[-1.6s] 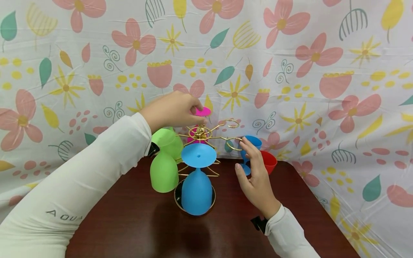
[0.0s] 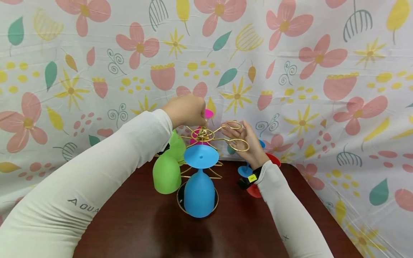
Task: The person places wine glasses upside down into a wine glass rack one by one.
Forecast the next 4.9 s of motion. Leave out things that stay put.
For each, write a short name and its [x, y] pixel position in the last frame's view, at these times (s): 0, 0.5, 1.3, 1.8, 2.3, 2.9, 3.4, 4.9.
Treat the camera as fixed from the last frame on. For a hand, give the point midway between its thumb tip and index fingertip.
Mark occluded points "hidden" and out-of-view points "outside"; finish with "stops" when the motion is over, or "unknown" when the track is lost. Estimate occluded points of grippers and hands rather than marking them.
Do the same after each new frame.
right hand: [242, 121] [239, 120] [247, 126] [249, 130] [251, 133] [249, 132] [248, 134] [242, 145]

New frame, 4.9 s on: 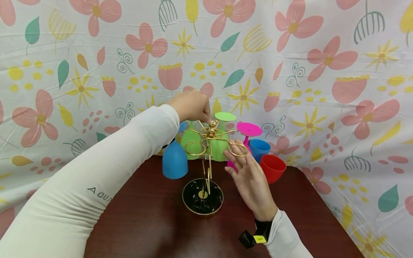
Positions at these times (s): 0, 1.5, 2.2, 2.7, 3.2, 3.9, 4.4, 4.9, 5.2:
red plastic wine glass: [272, 170] [272, 170] [272, 170] [272, 170] [266, 173] [266, 174] [264, 181] [255, 198] [248, 200]
left hand: [215, 124] [197, 142] [185, 175] [183, 179] [183, 181] [183, 183] [185, 185] [188, 188] [188, 189]
right hand: [248, 146] [250, 150] [252, 152] [267, 153] [269, 155] [271, 160] [278, 162] [269, 182] [260, 187]

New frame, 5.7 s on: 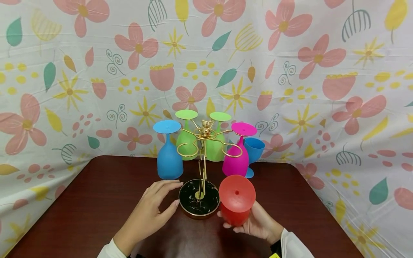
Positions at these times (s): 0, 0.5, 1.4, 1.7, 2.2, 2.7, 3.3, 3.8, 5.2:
red plastic wine glass: [236, 203] [227, 205] [214, 210] [204, 206] [163, 186] [157, 180] [173, 170] [182, 172] [184, 180]
left hand: [188, 193] [212, 200] [220, 196] [211, 190] [167, 166] [159, 161] [182, 150] [194, 152] [190, 166]
right hand: [240, 195] [228, 201] [220, 204] [221, 197] [247, 164] [239, 159] [238, 162] stops

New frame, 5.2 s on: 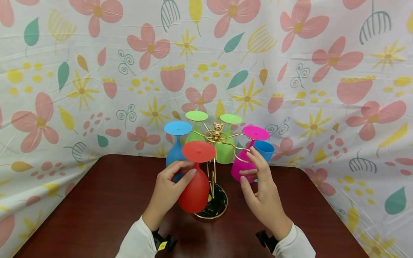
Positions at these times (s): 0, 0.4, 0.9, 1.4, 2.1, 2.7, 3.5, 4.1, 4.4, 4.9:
blue plastic wine glass: [264, 153] [264, 153] [264, 153] [264, 153] [260, 153] [267, 165] [265, 188] [260, 201] [251, 205] [245, 213]
left hand: [201, 169] [196, 172] [195, 172] [194, 172] [192, 171] [193, 172] [192, 174] [197, 181] [197, 182] [225, 201]
right hand: [251, 167] [251, 167] [256, 163] [283, 145] [267, 144] [275, 148] [279, 169] [272, 188] [257, 199] [247, 208]

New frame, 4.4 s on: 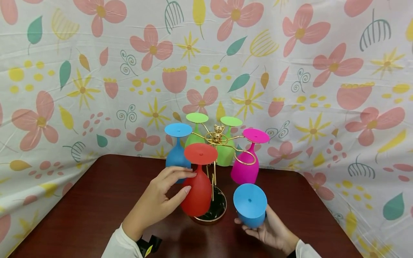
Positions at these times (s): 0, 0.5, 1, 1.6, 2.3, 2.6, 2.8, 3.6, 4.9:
blue plastic wine glass: [251, 208] [245, 216] [241, 223] [234, 220] [223, 214] [223, 207] [229, 198] [234, 186] [240, 189]
left hand: [198, 184] [226, 204] [247, 218] [243, 212] [232, 194] [235, 186] [239, 178] [242, 163] [251, 170]
right hand: [257, 202] [246, 211] [242, 220] [246, 204] [261, 171] [259, 169] [259, 169] [260, 171] [259, 174]

